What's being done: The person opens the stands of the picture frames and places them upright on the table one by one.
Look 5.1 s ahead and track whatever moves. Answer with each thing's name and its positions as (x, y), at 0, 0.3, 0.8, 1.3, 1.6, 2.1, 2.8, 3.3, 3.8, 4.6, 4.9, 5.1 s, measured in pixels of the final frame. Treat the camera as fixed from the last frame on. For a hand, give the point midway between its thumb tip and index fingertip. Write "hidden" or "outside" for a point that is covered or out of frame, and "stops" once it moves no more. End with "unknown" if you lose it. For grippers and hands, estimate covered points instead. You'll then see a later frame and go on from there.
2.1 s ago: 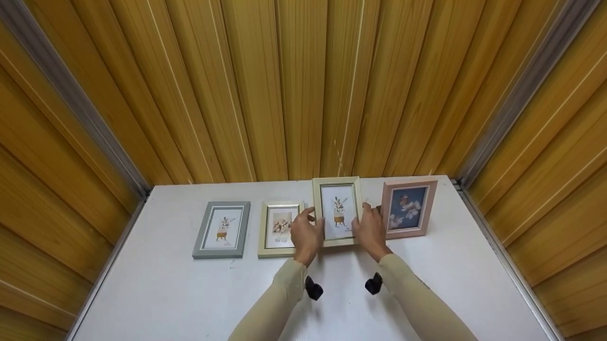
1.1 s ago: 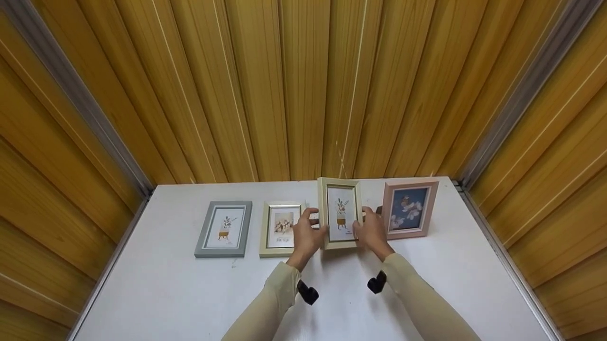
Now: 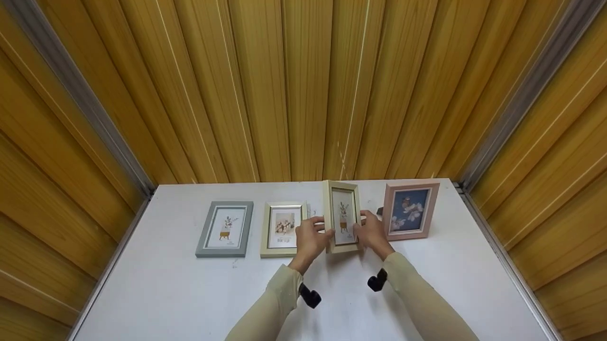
cream picture frame with potted plant print: (342, 216) (342, 215) (344, 214) (343, 216) (343, 216) (345, 215) (344, 209) (349, 210) (354, 213) (357, 217) stops
left hand: (337, 229) (336, 227) (339, 225) (341, 225) (342, 224) (344, 225) (351, 222) (354, 232) (357, 237) (337, 233) stops
right hand: (361, 222) (362, 218) (357, 187) (337, 184) (333, 189) (336, 188) (342, 180) (351, 183) (355, 186) (358, 190) stops

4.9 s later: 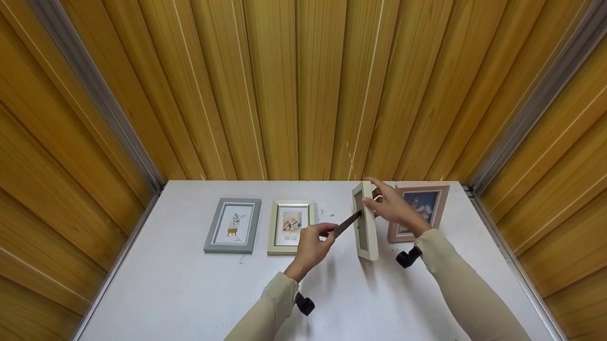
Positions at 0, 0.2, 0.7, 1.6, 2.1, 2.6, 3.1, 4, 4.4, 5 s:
cream picture frame with potted plant print: (365, 220) (366, 220) (367, 216) (363, 215) (363, 215) (360, 214) (361, 214) (359, 213) stops
left hand: (341, 233) (342, 233) (355, 224) (373, 232) (372, 233) (362, 231) (351, 231) (339, 224) (338, 219) (338, 215)
right hand: (368, 191) (368, 191) (370, 188) (363, 190) (362, 191) (373, 191) (384, 206) stops

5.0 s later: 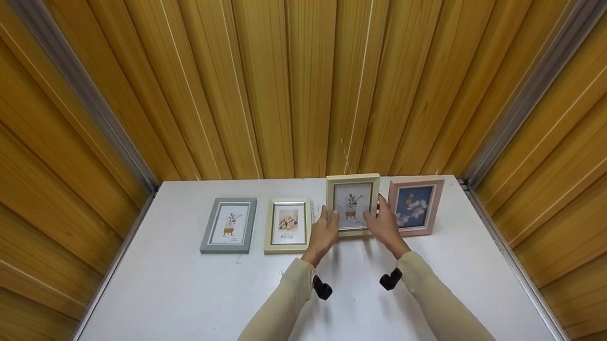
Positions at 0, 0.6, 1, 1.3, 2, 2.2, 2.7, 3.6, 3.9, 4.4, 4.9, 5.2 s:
left hand: (334, 212) (333, 212) (333, 213) (333, 216) (334, 218) (334, 218) (335, 218) (328, 216) (316, 214) (295, 214) (279, 215) (275, 219)
right hand: (375, 204) (373, 206) (373, 207) (373, 209) (375, 213) (375, 213) (375, 213) (384, 213) (379, 210) (350, 216) (322, 221) (312, 224)

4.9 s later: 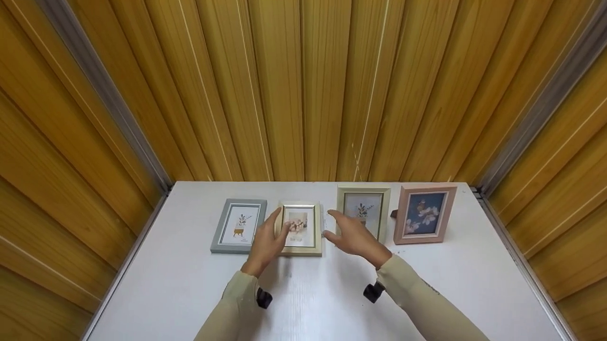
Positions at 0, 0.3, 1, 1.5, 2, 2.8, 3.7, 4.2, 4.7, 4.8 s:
left hand: (289, 218) (284, 221) (286, 224) (286, 221) (284, 220) (284, 232) stops
right hand: (331, 225) (322, 227) (311, 227) (310, 223) (313, 220) (318, 228) stops

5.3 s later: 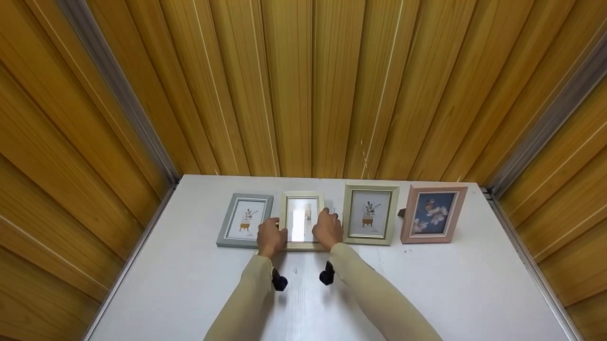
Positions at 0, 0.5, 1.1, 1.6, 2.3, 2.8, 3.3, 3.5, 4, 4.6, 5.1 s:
left hand: (287, 226) (283, 222) (282, 221) (283, 221) (286, 224) (290, 225) (292, 228) (295, 230) (293, 226) (297, 225) (302, 224)
right hand: (326, 222) (325, 217) (325, 212) (326, 213) (321, 216) (319, 218) (318, 219) (319, 220) (320, 212) (309, 187) (298, 182)

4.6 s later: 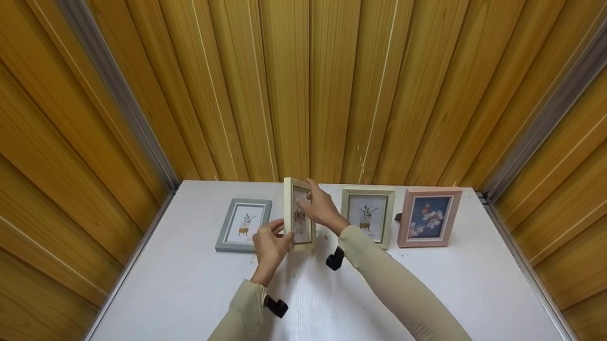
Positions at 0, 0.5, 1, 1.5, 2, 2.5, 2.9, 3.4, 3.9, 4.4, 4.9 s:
cream-gold picture frame with flower bouquet print: (300, 214) (302, 215) (303, 216) (302, 213) (305, 214) (310, 214) stops
left hand: (295, 229) (300, 228) (303, 228) (305, 227) (310, 229) (312, 233) (314, 238) (310, 238) (292, 234) (291, 231) (310, 225)

